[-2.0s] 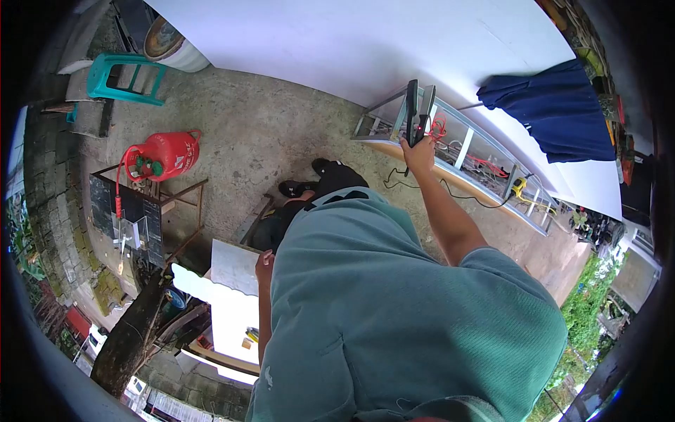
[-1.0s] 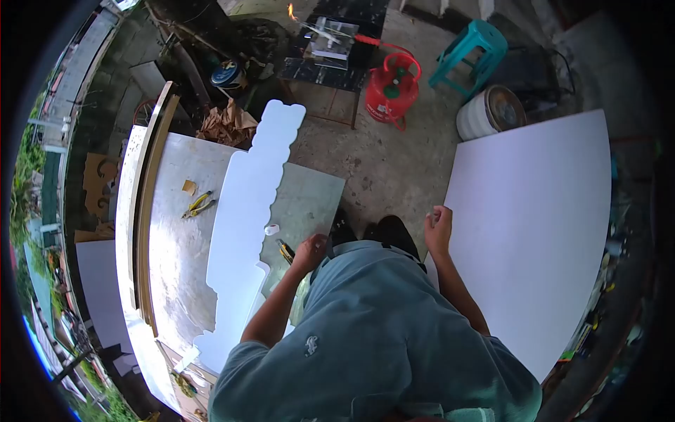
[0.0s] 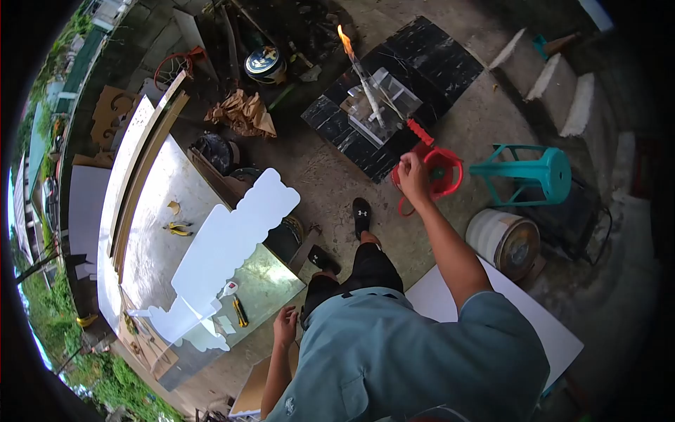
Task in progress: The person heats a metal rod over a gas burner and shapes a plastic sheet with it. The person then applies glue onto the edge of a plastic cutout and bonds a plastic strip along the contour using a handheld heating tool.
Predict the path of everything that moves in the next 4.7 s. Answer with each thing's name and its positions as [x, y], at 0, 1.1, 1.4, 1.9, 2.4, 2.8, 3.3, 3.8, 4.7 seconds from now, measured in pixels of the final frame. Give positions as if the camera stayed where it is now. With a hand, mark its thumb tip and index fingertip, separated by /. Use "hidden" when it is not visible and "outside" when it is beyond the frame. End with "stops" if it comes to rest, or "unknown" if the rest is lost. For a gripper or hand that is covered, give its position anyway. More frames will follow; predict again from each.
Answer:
metal rod with thick white wrapped handle: [368, 93] [367, 89] [367, 88] [369, 89] [369, 88] [370, 88] [371, 86] [366, 81] [167, 347]
left hand: [295, 313]/[294, 306] [316, 330]/[315, 325] [318, 330]/[316, 325] [318, 332]/[316, 327] [317, 331]/[314, 325] [315, 329]/[313, 324] [317, 328]/[314, 324] [306, 324]/[304, 321] [200, 331]/[188, 327]
right hand: [400, 165]/[403, 160] [365, 101]/[374, 93] [366, 100]/[374, 93] [368, 98]/[376, 92] [368, 97]/[376, 91] [368, 96]/[377, 91] [369, 95]/[378, 90] [363, 92]/[361, 80] [164, 356]/[160, 350]

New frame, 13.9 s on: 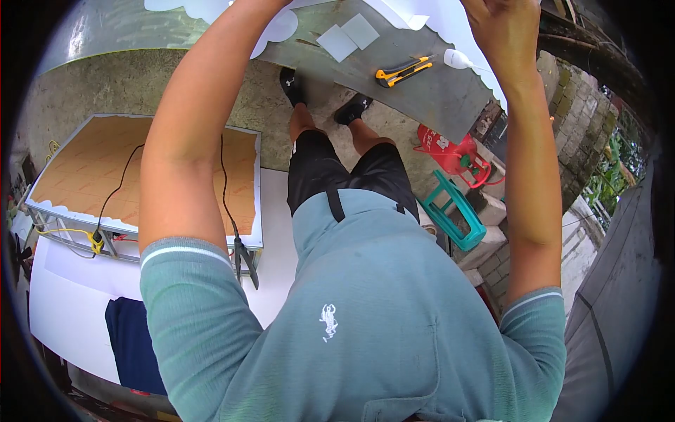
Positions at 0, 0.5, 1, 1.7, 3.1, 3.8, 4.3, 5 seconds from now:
metal rod with thick white wrapped handle: hidden hidden hidden [621, 224] [532, 138] stops
long translucent white plastic strip: hidden hidden [393, 9] outside [440, 2] stops

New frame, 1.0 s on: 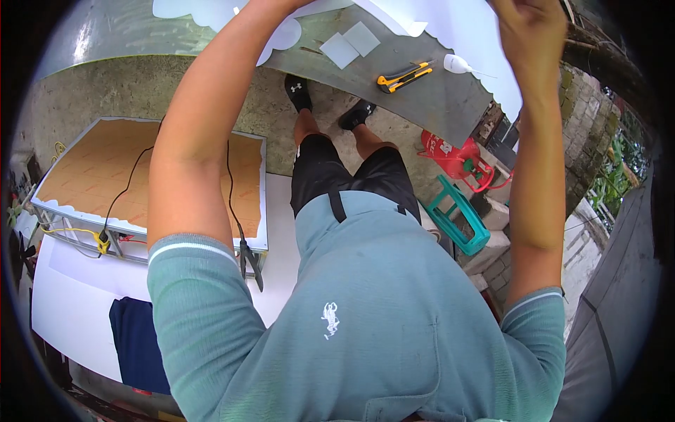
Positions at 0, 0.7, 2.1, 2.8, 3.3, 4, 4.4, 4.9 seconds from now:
metal rod with thick white wrapped handle: hidden [620, 221] [534, 141] stops
long translucent white plastic strip: [392, 16] outside [471, 30] stops
left hand: outside outside [434, 177]/[426, 170] [438, 182]/[432, 176] [441, 182]/[434, 176] [441, 186]/[434, 180] [439, 185]/[433, 179] [435, 181]/[428, 175]
right hand: outside [616, 215]/[630, 209] [534, 146]/[535, 147] [534, 143]/[535, 145] [534, 142]/[535, 145] [535, 141]/[536, 143] [538, 143]/[538, 146] [532, 154]/[533, 154]

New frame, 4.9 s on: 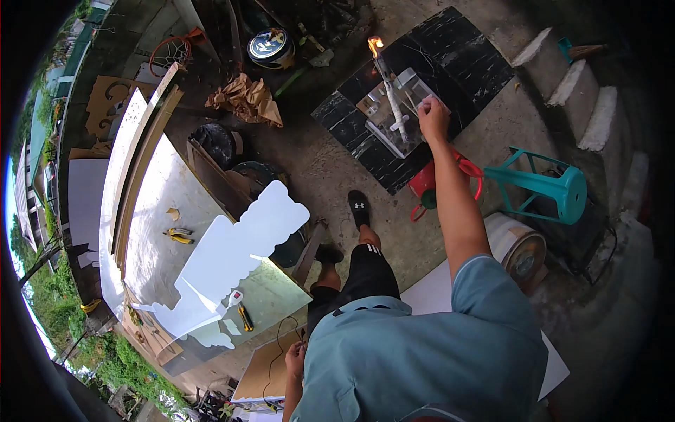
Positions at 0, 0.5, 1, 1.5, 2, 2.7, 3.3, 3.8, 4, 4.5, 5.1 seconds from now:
thin metal rod with slim wooden handle: hidden hidden hidden hidden hidden hidden [411, 100] [417, 84] [416, 122] [190, 348] [184, 360]
left hand: [302, 345]/[303, 341] [302, 347]/[302, 343] [304, 348]/[304, 344] [304, 347]/[305, 344] [303, 346]/[304, 344] [301, 346]/[302, 343] [301, 348]/[302, 345] [305, 350]/[306, 347] [304, 349]/[304, 347] [227, 357]/[226, 355] [207, 328]/[197, 323]
right hand: [422, 106]/[424, 102] [396, 108]/[402, 101] [391, 108]/[398, 100] [389, 107]/[397, 99] [388, 107]/[398, 99] [395, 105]/[404, 100] [408, 101]/[413, 96] [418, 92]/[422, 86] [421, 100]/[410, 91] [188, 342]/[183, 328] [187, 361]/[187, 358]

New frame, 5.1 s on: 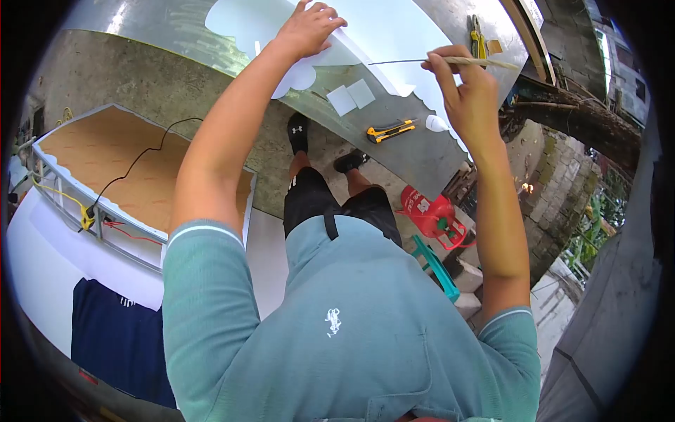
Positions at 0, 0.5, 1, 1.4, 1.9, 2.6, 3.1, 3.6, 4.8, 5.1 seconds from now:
thin metal rod with slim wooden handle: [448, 60] [419, 49] [423, 49] [421, 50] [425, 49] [428, 49] [421, 51] [425, 51] [440, 45] [436, 46]
left hand: [326, 39]/[346, 21] [341, 31]/[342, 30] [342, 33]/[338, 36] stops
right hand: [434, 58]/[434, 56] [404, 47]/[405, 48] [413, 48]/[411, 48] [411, 49]/[411, 49] [414, 47]/[414, 47] [418, 46]/[418, 47] [410, 50]/[411, 48] [414, 50]/[414, 48] [431, 42]/[430, 42] [426, 44]/[426, 44]

